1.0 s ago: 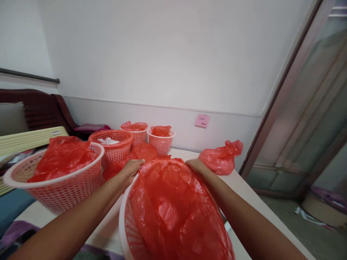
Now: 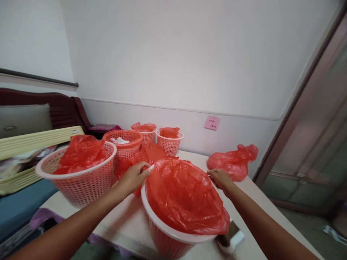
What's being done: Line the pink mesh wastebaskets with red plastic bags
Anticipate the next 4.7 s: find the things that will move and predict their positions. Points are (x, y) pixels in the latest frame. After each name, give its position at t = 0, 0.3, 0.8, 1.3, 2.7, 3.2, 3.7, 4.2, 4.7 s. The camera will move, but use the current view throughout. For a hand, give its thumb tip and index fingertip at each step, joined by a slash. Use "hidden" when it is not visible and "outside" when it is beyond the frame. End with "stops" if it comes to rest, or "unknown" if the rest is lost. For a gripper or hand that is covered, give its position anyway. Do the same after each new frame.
left hand: (151, 169)/(151, 170) (162, 183)/(157, 188) (170, 190)/(160, 189) (148, 177)/(142, 182) unknown
right hand: (210, 170)/(210, 174) (202, 174)/(201, 171) (204, 180)/(200, 176) (205, 181)/(200, 176) (205, 181)/(200, 176) (205, 180)/(201, 178) (224, 197)/(218, 191) (228, 239)/(217, 223) (229, 239)/(221, 236)

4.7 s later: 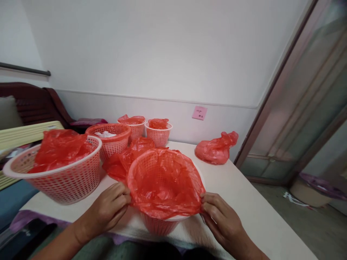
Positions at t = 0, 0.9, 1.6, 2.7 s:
left hand: (125, 201)/(131, 204) (144, 211)/(145, 210) (150, 205)/(147, 211) (136, 198)/(140, 206)
right hand: (206, 210)/(200, 209) (205, 211)/(199, 209) (205, 209)/(198, 208) (207, 207)/(200, 202)

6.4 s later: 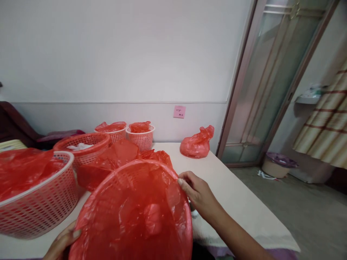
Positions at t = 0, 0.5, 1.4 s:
pink mesh wastebasket: (138, 220) (144, 217) (146, 200)
red plastic bag: (138, 215) (144, 213) (150, 190)
left hand: (87, 231)/(92, 206) (97, 212)/(102, 204) (105, 200)/(109, 203)

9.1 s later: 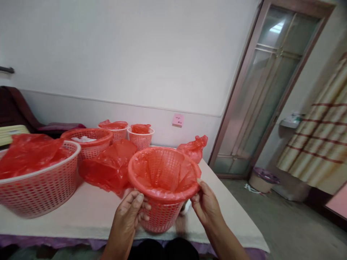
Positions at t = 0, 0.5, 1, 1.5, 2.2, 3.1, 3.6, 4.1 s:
pink mesh wastebasket: (163, 189) (143, 193) (144, 191) (147, 190) (147, 189) (147, 191) stops
red plastic bag: (164, 175) (145, 180) (144, 181) (146, 181) (145, 182) (146, 183) (149, 183) (152, 184)
left hand: (143, 194)/(143, 195) (124, 200)/(120, 205) (119, 199)/(118, 203) (121, 199)/(118, 200) (119, 200)/(117, 203) (122, 204)/(117, 205) (132, 209)/(129, 215) (149, 211)/(153, 218)
right hand: (196, 179)/(199, 185) (174, 184)/(175, 190) (173, 191)/(170, 198) (175, 198)/(172, 200) (178, 192)/(177, 196) (179, 198)/(177, 206) (176, 196)/(173, 208) (176, 190)/(178, 193)

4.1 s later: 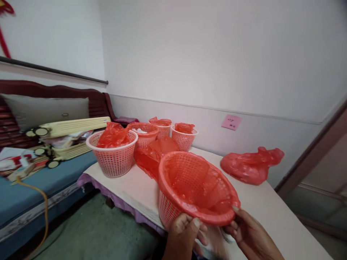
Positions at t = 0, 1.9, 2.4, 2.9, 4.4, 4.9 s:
pink mesh wastebasket: (192, 194) (196, 200) (194, 192) (217, 188) (324, 232) (297, 205)
red plastic bag: (198, 187) (207, 196) (206, 184) (226, 178) (337, 218) (306, 191)
left hand: (196, 214)/(197, 223) (162, 183)/(166, 188) unknown

